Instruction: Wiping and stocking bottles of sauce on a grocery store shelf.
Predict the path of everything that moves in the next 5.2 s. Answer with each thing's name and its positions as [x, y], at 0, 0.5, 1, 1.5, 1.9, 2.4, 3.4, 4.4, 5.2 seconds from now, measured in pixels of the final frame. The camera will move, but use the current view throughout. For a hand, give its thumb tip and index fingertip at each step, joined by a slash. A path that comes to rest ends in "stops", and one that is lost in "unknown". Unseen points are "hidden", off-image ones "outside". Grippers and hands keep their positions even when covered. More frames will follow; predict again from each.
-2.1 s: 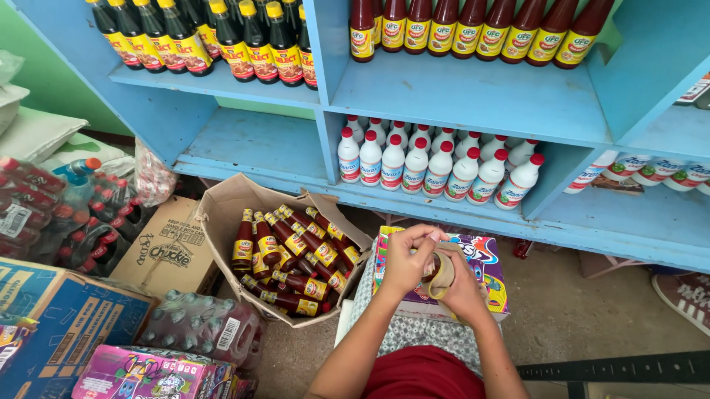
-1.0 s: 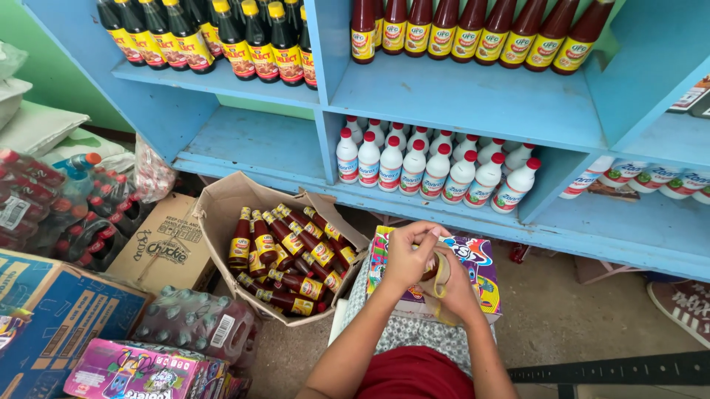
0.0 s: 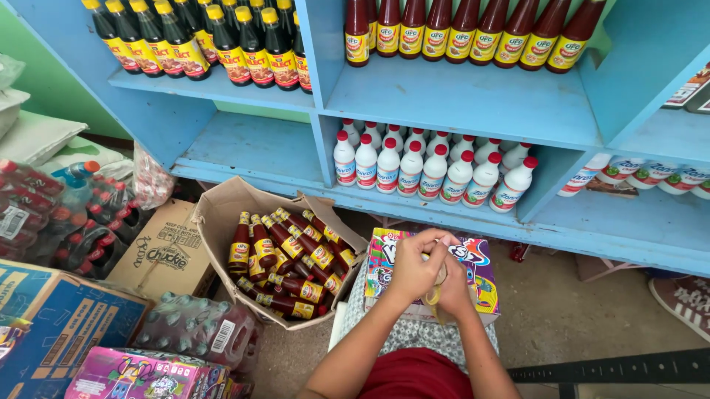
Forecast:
red sauce bottle with yellow label: [433, 268] [437, 270] [442, 292] [428, 277] [428, 271] [430, 281] [436, 268] [435, 250] [447, 238]
tan wiping cloth with yellow edge: [435, 290] [441, 289] [425, 259] [435, 305] [436, 295] [431, 303] [437, 299] [433, 291] [436, 284]
left hand: [445, 244]/[456, 245] [448, 247]/[459, 247] [461, 275]/[471, 273] [442, 253]/[455, 252] [429, 244]/[442, 246] [449, 256]/[462, 256] [439, 240]/[452, 244] [453, 212]/[466, 217] [453, 223]/[471, 222]
right hand: [426, 275]/[427, 257] [428, 287]/[434, 252] [430, 289]/[428, 270] [410, 286]/[422, 277] [417, 293]/[429, 256] [410, 295]/[422, 272] [424, 299]/[442, 261] [418, 285]/[433, 246] [423, 270]/[439, 245]

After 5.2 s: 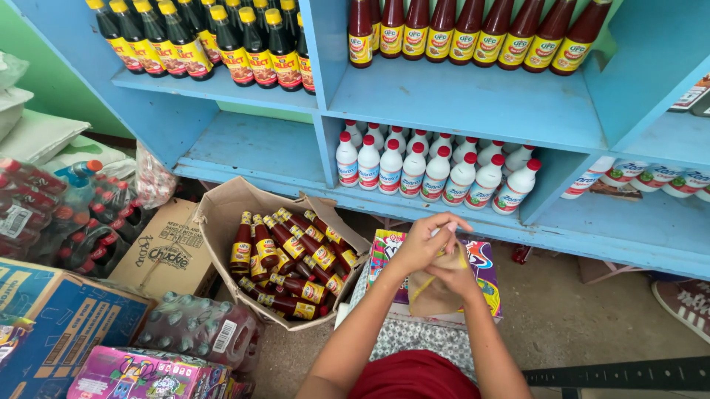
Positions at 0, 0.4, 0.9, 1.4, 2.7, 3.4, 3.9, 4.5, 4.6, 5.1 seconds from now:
red sauce bottle with yellow label: [446, 243] [440, 241] [441, 253] [436, 249] [413, 221] [420, 245] [423, 243] [410, 245] [408, 245] [404, 244]
tan wiping cloth with yellow edge: [435, 288] [434, 291] [437, 301] [446, 301] [429, 289] [433, 303] [450, 280] [431, 290] [427, 292] [440, 278]
left hand: [452, 228]/[470, 227] [451, 212]/[465, 209] [457, 217]/[464, 209] [453, 199]/[467, 199] [408, 188]/[426, 191] [423, 198]/[440, 205] [428, 203]/[441, 213] [407, 213]/[424, 225] [401, 211]/[419, 222] [384, 199]/[401, 207]
right hand: [422, 274]/[438, 249] [419, 276]/[439, 250] [435, 292]/[439, 251] [434, 290]/[440, 273] [399, 250]/[417, 225] [401, 281]/[424, 244] [399, 265]/[430, 238] [395, 266]/[412, 249] [392, 268]/[408, 244] [399, 279]/[418, 242]

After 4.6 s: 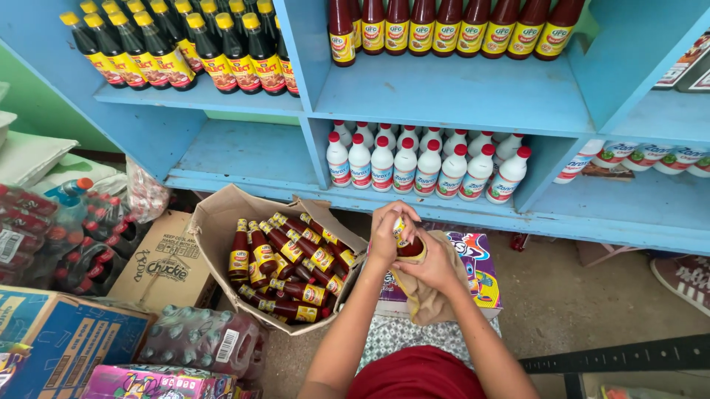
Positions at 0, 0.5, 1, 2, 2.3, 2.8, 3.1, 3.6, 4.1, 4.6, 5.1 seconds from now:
red sauce bottle with yellow label: [408, 243] [404, 241] [424, 245] [422, 253] [425, 254] [424, 256] [418, 254] [430, 253] stops
tan wiping cloth with yellow edge: [430, 288] [443, 273] [435, 292] [444, 281] [437, 297] [443, 291] [450, 274] [437, 296] [437, 292] [443, 280] [433, 298]
left hand: [399, 209]/[417, 218] [381, 198]/[398, 204] [424, 213]/[442, 223] [418, 215]/[437, 228] [433, 231]/[449, 246] [420, 219]/[439, 229] [402, 214]/[422, 224] [434, 226]/[449, 239] [419, 218]/[437, 229] [409, 219]/[427, 231] [429, 231]/[444, 244]
right hand: [394, 266]/[408, 241] [401, 276]/[418, 238] [405, 261]/[422, 238] [407, 277]/[430, 239] [409, 275]/[426, 258] [409, 284]/[423, 248] [411, 283]/[429, 246] [412, 272]/[424, 246] [403, 276]/[420, 247] [406, 283]/[423, 247] [407, 270]/[422, 246]

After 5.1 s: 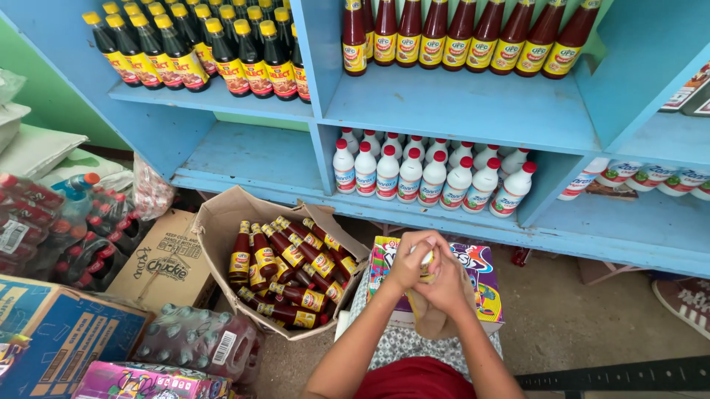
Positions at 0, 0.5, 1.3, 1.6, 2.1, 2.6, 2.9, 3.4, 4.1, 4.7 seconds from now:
red sauce bottle with yellow label: [427, 266] [424, 263] [421, 260] [425, 263] [419, 265] [421, 259] [421, 260] [418, 268] [404, 255] [421, 267]
tan wiping cloth with yellow edge: [434, 310] [438, 305] [437, 307] [432, 307] [444, 290] [434, 305] [431, 304] [440, 295] [438, 301] [440, 303]
left hand: [434, 242]/[448, 256] [427, 230]/[444, 242] [426, 233]/[442, 247] [428, 234]/[444, 247] [409, 227]/[426, 241] [423, 232]/[440, 244] [424, 229]/[442, 242] [413, 231]/[430, 244] [399, 228]/[416, 239] [411, 229]/[428, 241]
right hand: [409, 280]/[424, 257] [408, 287]/[425, 259] [404, 278]/[420, 260] [407, 280]/[423, 262] [405, 292]/[424, 256] [404, 278]/[418, 258] [405, 281]/[420, 256] [401, 292]/[420, 256] [413, 276]/[405, 257] [411, 296]/[419, 261]

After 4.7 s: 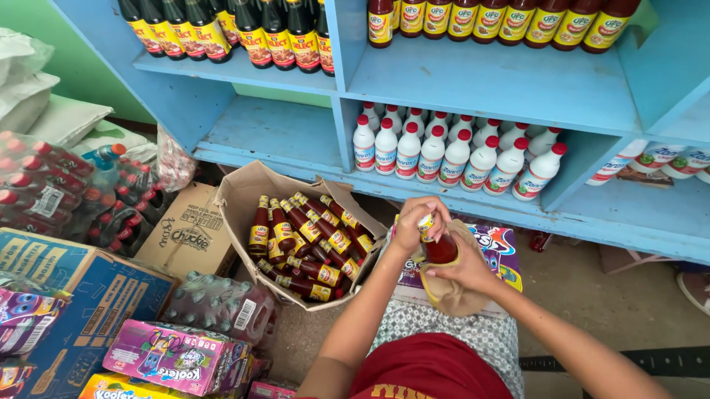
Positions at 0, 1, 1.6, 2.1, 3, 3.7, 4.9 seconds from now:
tan wiping cloth with yellow edge: [455, 283] [457, 281] [454, 281] [450, 289] [447, 271] [450, 283] [452, 288]
left hand: [431, 206]/[448, 219] [442, 230]/[456, 245] [437, 217]/[451, 232] [445, 227]/[459, 244] [435, 214]/[449, 225] [449, 223]/[462, 237] [460, 204]/[460, 196]

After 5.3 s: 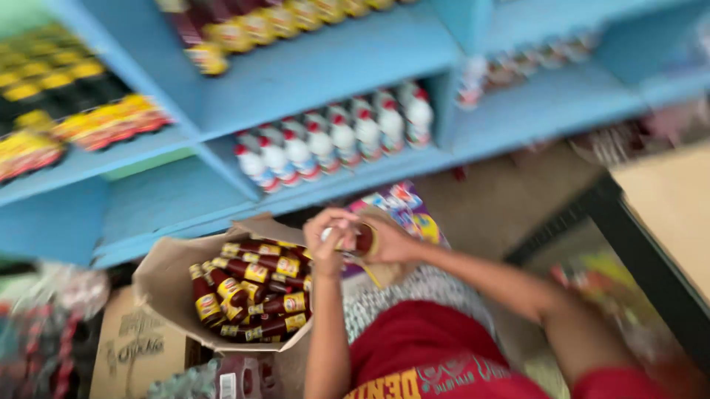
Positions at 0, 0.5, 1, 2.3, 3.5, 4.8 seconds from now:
red sauce bottle with yellow label: [354, 238] [384, 240] [384, 233] [363, 247] [363, 242] [362, 247]
tan wiping cloth with yellow edge: [383, 255] [409, 262] [416, 255] [387, 269] [383, 270] [389, 273]
left hand: [345, 227]/[356, 219] [397, 218]/[383, 209] [374, 205]/[379, 196] [346, 224]/[350, 215] [349, 219]/[358, 213] [342, 231]/[351, 225]
right hand: [363, 262]/[353, 220] [373, 271]/[371, 229] [373, 254]/[387, 224] [387, 222]/[360, 226] [371, 224]/[370, 242] [372, 227]/[377, 240]

